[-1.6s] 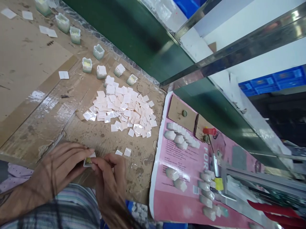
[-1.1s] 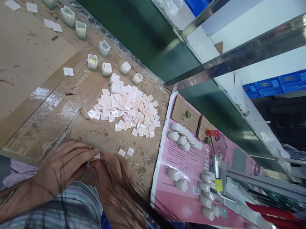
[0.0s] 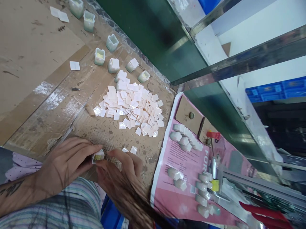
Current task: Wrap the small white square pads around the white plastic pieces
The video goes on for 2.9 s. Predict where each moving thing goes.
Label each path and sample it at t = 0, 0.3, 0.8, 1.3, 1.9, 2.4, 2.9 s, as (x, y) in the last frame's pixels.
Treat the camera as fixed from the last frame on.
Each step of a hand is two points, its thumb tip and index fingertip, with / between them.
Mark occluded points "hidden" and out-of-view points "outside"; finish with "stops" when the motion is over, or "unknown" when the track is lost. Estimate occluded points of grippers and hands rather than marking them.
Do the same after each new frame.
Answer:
small white square pad: (125, 150) (125, 150) (125, 150) (125, 150) (125, 150) (125, 150) (105, 158)
left hand: (92, 154)/(101, 147) (92, 156)/(101, 148) (92, 156)/(100, 148) (92, 155)/(98, 148) (93, 156)/(98, 147) (97, 157)/(99, 147) (103, 161)/(101, 141)

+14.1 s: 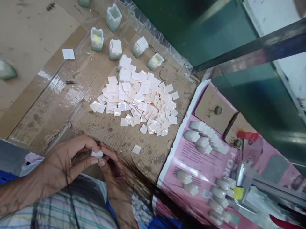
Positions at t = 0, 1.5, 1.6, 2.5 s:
left hand: (95, 155)/(95, 154) (93, 156)/(88, 153) (93, 156)/(87, 154) (100, 155)/(97, 153)

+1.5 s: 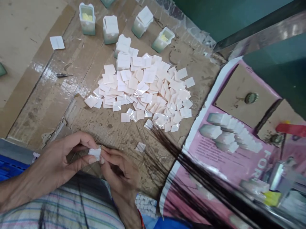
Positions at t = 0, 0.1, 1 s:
left hand: (91, 156)/(87, 153) (91, 156)/(86, 153) (97, 156)/(94, 153)

